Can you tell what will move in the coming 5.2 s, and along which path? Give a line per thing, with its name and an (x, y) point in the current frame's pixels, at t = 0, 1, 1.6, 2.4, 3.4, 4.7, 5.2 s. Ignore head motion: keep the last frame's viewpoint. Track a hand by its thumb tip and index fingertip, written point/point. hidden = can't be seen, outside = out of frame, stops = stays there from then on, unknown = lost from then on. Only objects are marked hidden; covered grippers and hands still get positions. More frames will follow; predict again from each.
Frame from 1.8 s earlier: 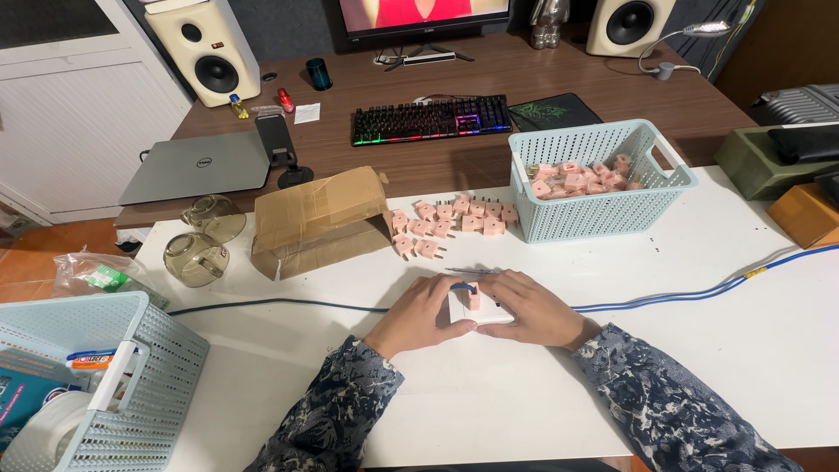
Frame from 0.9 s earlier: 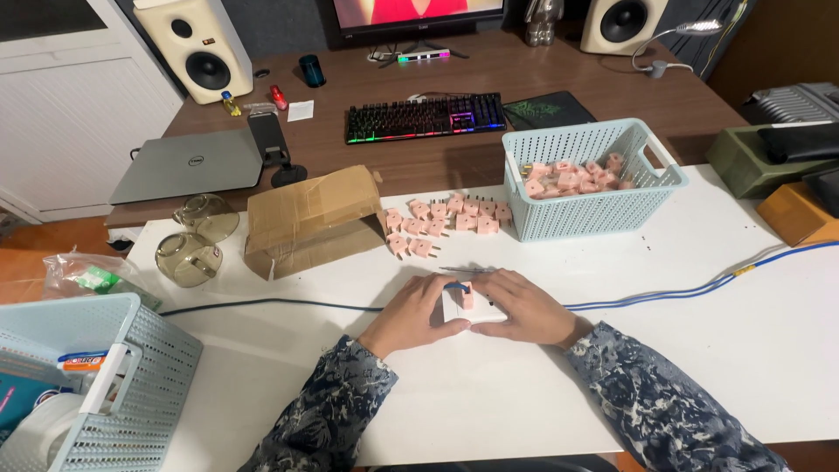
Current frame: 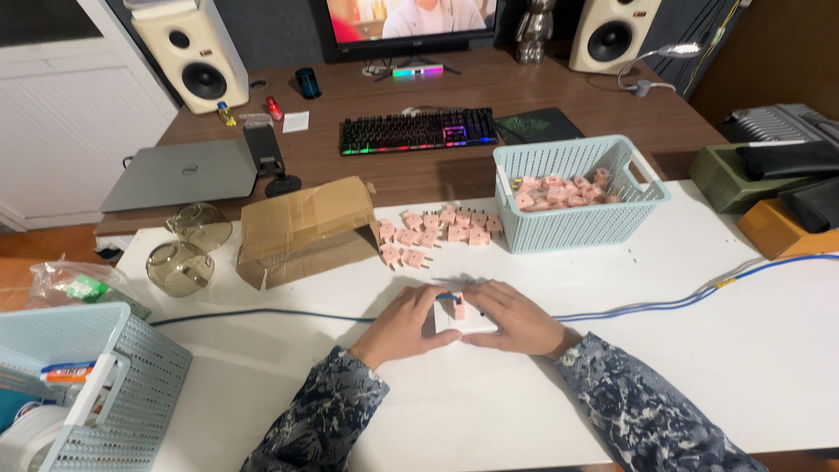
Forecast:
right hand: (464, 340)/(458, 297) (463, 339)/(457, 298) (464, 339)/(458, 298) (463, 338)/(458, 298) (457, 333)/(452, 284) (462, 321)/(459, 288) (462, 323)/(460, 290)

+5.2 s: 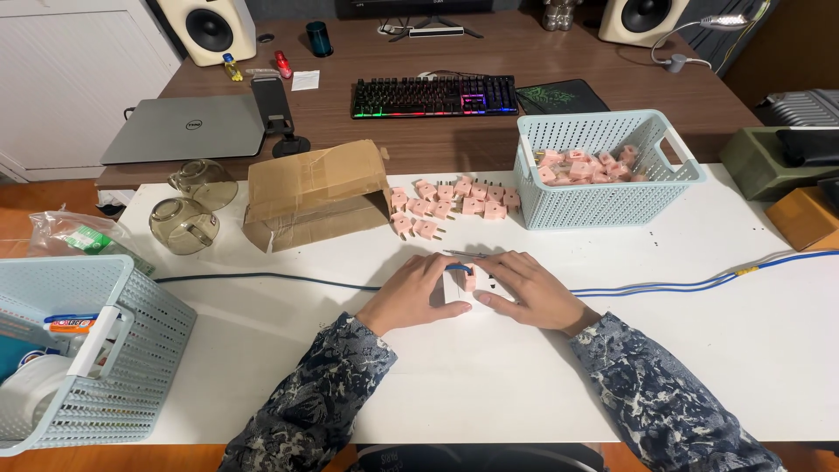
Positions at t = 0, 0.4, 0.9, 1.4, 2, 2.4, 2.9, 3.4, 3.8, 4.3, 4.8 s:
pink plug with blue cable: (471, 281) (471, 281) (471, 281) (471, 281) (471, 281) (471, 281) (473, 276) (472, 267) (496, 271) (501, 278) (498, 281)
left hand: (466, 312)/(459, 265) (469, 312)/(461, 264) (467, 312)/(459, 264) (467, 311)/(459, 267) (467, 313)/(458, 266) (466, 312)/(458, 267) (471, 310)/(456, 257) (469, 308)/(453, 248) (465, 308)/(450, 251) (472, 309)/(459, 253) (473, 311)/(461, 253)
right hand: (478, 299)/(478, 265) (575, 204)/(608, 171) (564, 191)/(591, 160) (572, 206)/(594, 161) (574, 209)/(596, 164) (575, 211)/(598, 164) (471, 283)/(465, 261) (465, 269)/(467, 255) (490, 276)/(493, 255) (489, 287)/(491, 267) (487, 291)/(488, 267)

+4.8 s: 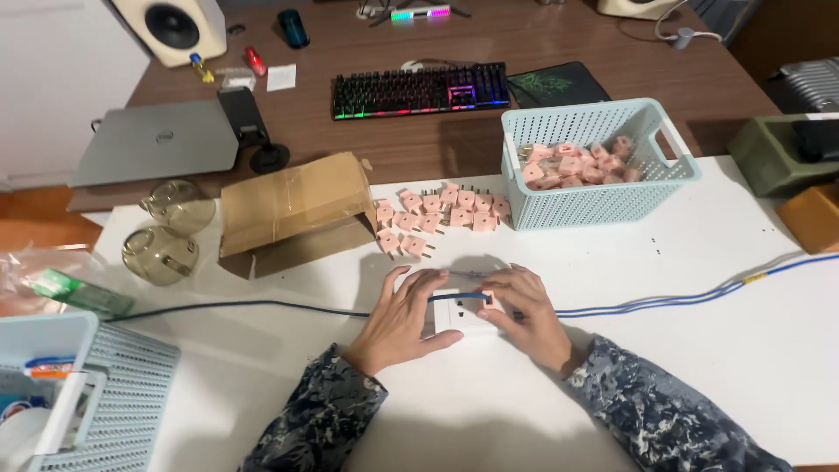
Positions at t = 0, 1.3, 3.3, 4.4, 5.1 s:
left hand: (461, 337)/(447, 278) (470, 350)/(471, 287) unknown
right hand: (476, 313)/(477, 286) (472, 330)/(476, 271) (487, 416)/(503, 411) (476, 324)/(478, 279) (470, 316)/(465, 273)

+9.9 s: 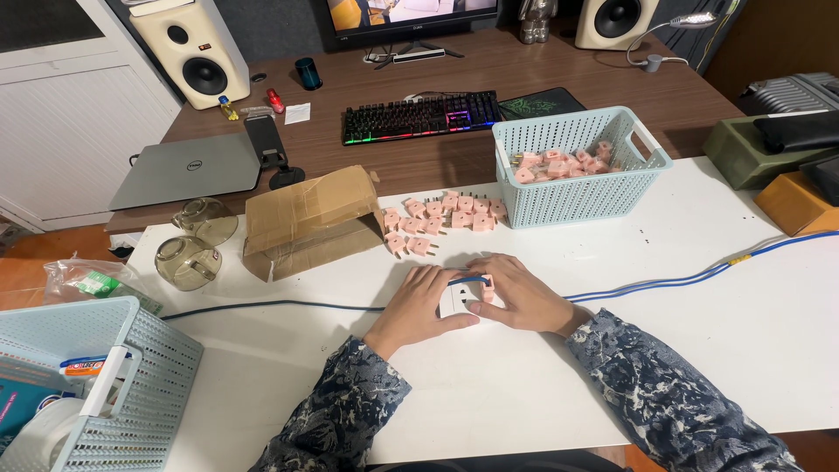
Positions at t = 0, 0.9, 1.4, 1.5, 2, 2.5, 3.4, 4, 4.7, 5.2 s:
right hand: (470, 308)/(468, 276) (467, 309)/(462, 272) (470, 309)/(464, 270) (471, 314)/(465, 270) (475, 330)/(466, 276) stops

